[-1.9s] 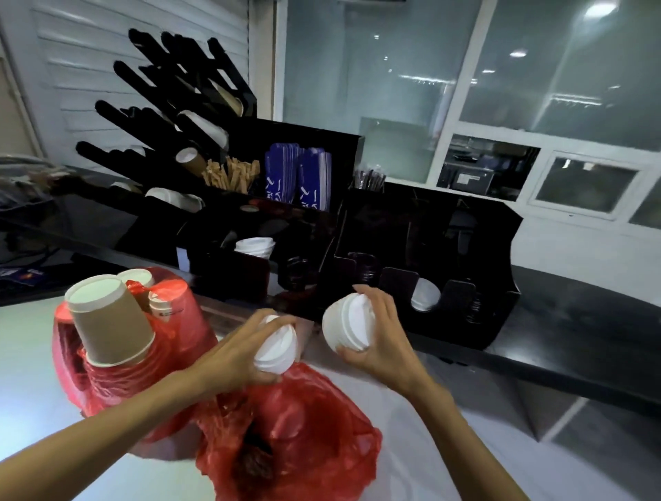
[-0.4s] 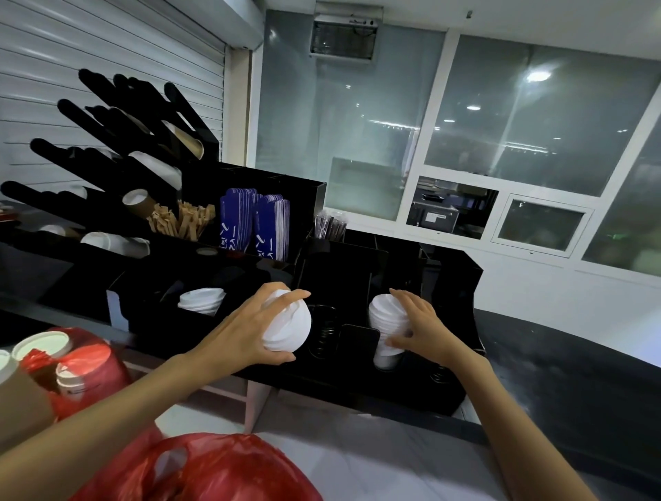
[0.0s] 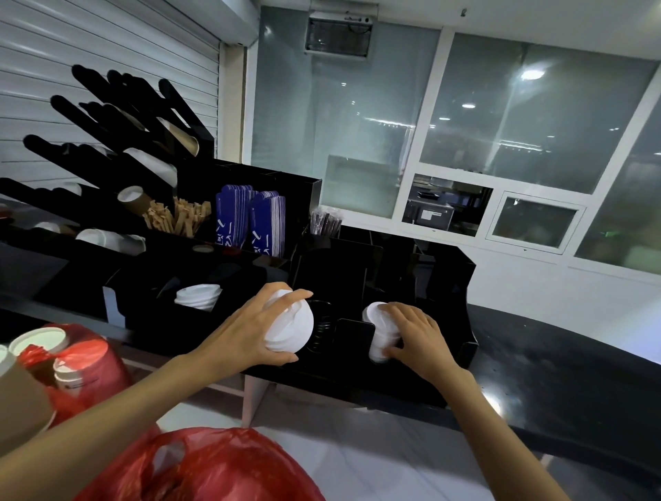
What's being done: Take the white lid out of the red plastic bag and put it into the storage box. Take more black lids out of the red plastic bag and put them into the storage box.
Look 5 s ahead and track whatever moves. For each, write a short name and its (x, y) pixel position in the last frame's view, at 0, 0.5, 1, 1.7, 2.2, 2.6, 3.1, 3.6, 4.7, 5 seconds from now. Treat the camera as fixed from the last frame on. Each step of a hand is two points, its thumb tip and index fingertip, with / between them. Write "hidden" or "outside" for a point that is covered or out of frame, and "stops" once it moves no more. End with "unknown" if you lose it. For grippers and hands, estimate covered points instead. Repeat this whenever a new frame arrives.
stack of white lids: (288, 321) (272, 320) (205, 267) (207, 270) (204, 283) (202, 282) stops
open red plastic bag: (222, 468) (222, 468) (222, 468) (222, 468) (222, 468) (222, 468) (222, 468) (222, 468) outside outside
left hand: (297, 360)/(309, 294) (280, 355)/(290, 290) (212, 299)/(219, 236) (205, 303)/(218, 249) (202, 290)/(218, 261) (189, 285)/(214, 261) (190, 321)/(210, 299) (188, 441)/(207, 417) outside outside
right hand: (386, 350)/(382, 305) (374, 320)/(370, 298) (246, 292)/(243, 268) (211, 278)/(210, 259) (211, 291)/(213, 267) (208, 297)/(217, 268) (214, 341)/(220, 318) (221, 461)/(224, 435) outside outside

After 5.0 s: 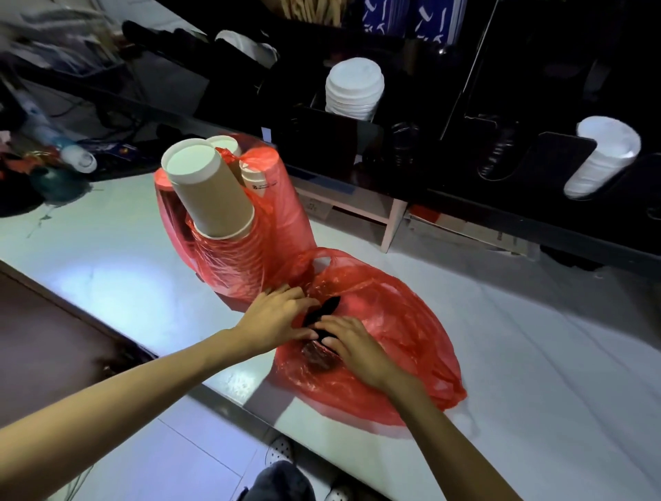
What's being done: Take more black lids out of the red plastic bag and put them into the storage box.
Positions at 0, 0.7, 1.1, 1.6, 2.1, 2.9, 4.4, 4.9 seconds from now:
stack of black lids: hidden (316, 336) (322, 341) (327, 345) (348, 344) (355, 333) (387, 317) (380, 303)
stack of black lids: hidden hidden hidden (332, 311) (334, 304) (341, 309) (359, 287) (334, 277)
open red plastic bag: (367, 336) (362, 337) (364, 347) (373, 344) (382, 339) (386, 333) (386, 310) (386, 310)
left hand: (319, 337)/(317, 301) (304, 366)/(299, 306) (307, 331)/(304, 302) (315, 312)/(330, 290) (320, 313)/(326, 284) (327, 317)/(340, 297) (349, 280)/(349, 280) (318, 259)/(331, 249)
right hand: (323, 337)/(312, 324) (300, 356)/(313, 315) (309, 371)/(323, 318) (315, 378)/(320, 320) (333, 375)/(342, 319) (340, 364)/(361, 300) (365, 336)/(398, 294) (358, 307)/(389, 281)

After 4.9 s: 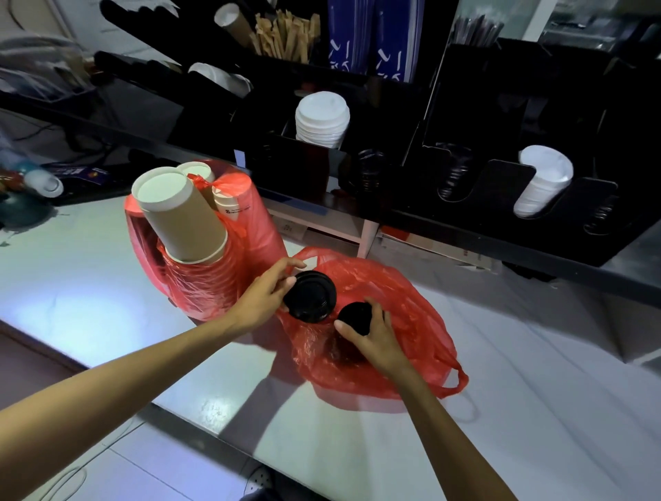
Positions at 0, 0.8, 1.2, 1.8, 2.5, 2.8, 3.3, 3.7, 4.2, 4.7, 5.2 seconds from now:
stack of black lids: (354, 320) (330, 344) (329, 344) (346, 318) (381, 229) (381, 193) (363, 136) (366, 137) (404, 173) (406, 178) (428, 204)
stack of black lids: (309, 296) (295, 328) (295, 332) (297, 307) (318, 230) (306, 186) (276, 129) (288, 134) (340, 264) (350, 341) (363, 356)
left hand: (292, 280)/(305, 269) (299, 357)/(288, 299) (296, 362)/(286, 299) (302, 338)/(296, 279) (319, 263)/(319, 179) (307, 218)/(307, 135) (273, 164)/(279, 85) (283, 171)/(296, 95) (329, 296)/(353, 231) (338, 357)/(358, 300) (356, 383)/(369, 325)
right hand: (333, 325)/(362, 299) (315, 368)/(340, 319) (316, 369)/(340, 320) (324, 337)/(356, 290) (354, 255)/(385, 194) (350, 214)/(385, 158) (338, 162)/(374, 102) (344, 161)/(379, 102) (377, 195)/(415, 134) (380, 205)/(415, 143) (402, 229)/(437, 170)

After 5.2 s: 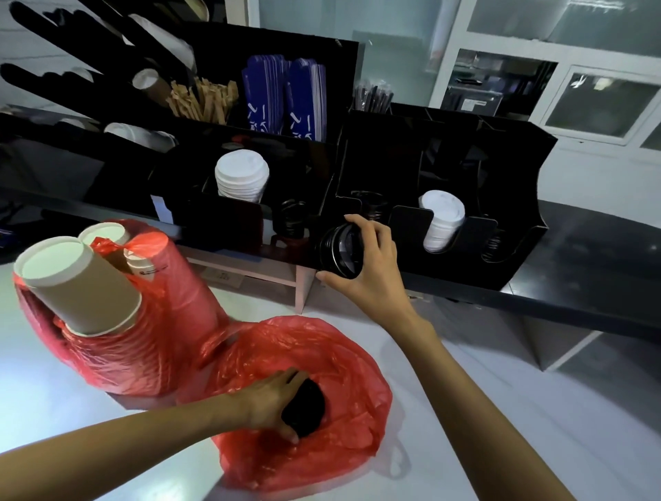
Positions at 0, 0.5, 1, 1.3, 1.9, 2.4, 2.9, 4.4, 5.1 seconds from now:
stack of black lids: (342, 250) (322, 236) (292, 185) (285, 173) (290, 177) (283, 182) hidden hidden hidden
stack of black lids: (304, 406) (293, 379) (221, 242) (195, 193) (185, 175) (183, 174) (171, 144) (114, 135) (128, 143)
left hand: (297, 437)/(309, 371) (286, 407)/(297, 345) (223, 269)/(232, 193) (199, 224)/(208, 150) (183, 209)/(202, 144) (180, 206)/(199, 143) (179, 177)/(183, 109) (132, 165)/(124, 107) (142, 172)/(135, 115)
right hand: (321, 275)/(346, 219) (302, 263)/(325, 204) (277, 213)/(298, 151) (272, 203)/(291, 146) (271, 200)/(294, 156) (260, 201)/(291, 159) (202, 165)/(217, 131) (169, 171)/(183, 128) (184, 189)/(186, 147)

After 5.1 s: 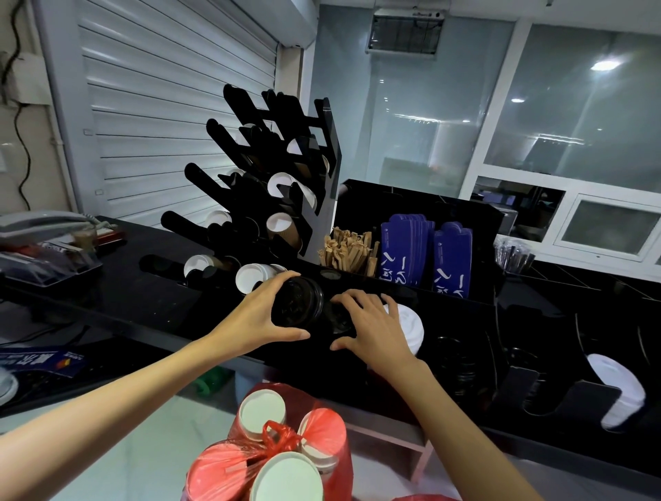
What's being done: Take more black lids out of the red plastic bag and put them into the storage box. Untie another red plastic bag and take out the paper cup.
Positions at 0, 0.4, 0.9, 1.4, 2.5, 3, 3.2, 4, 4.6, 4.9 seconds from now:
stack of black lids: (297, 303) (296, 303) (324, 316) (338, 321) (325, 349) (325, 349) (325, 349) hidden hidden hidden
tied red bag of paper cups: (272, 449) (272, 449) (272, 449) (272, 449) (272, 449) outside outside outside (187, 478) (143, 469)
left hand: (310, 334)/(300, 271) (309, 335)/(299, 273) (327, 348)/(327, 282) (345, 349)/(343, 289) (277, 368)/(289, 349) (237, 476)/(246, 450) (236, 472)/(245, 443) (257, 454)/(275, 433) (146, 395)/(159, 400) (71, 399)/(87, 401)
right hand: (330, 343)/(333, 297) (338, 329)/(340, 301) (360, 317)/(359, 303) (368, 318)/(366, 307) (345, 367)/(339, 353) (327, 461)/(315, 442) (299, 473)/(293, 444) (234, 480)/(267, 440) (154, 423)/(177, 384) (118, 403)/(139, 364)

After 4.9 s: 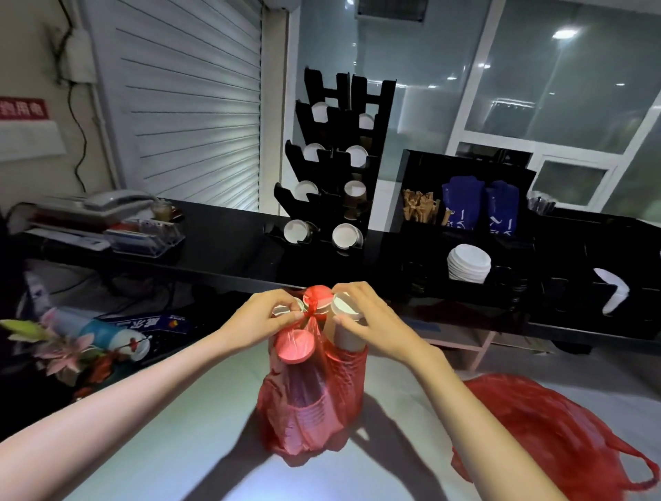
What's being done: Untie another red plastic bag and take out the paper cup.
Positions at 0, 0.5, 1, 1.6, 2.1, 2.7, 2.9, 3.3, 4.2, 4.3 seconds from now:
left hand: (304, 315)/(299, 320) (291, 327)/(281, 325) (308, 317)/(307, 306) (338, 306)/(329, 302) (333, 303)/(333, 306) (329, 300)/(334, 304) (335, 299)/(336, 304) (328, 294)/(333, 296) stops
right hand: (333, 316)/(330, 292) (316, 305)/(315, 298) (321, 294)/(315, 293) (334, 296)/(338, 292) (332, 287)/(333, 283) (331, 295)/(327, 288) (324, 292)/(327, 287) (324, 285)/(330, 280) (323, 284)/(330, 297) (324, 284)/(332, 296)

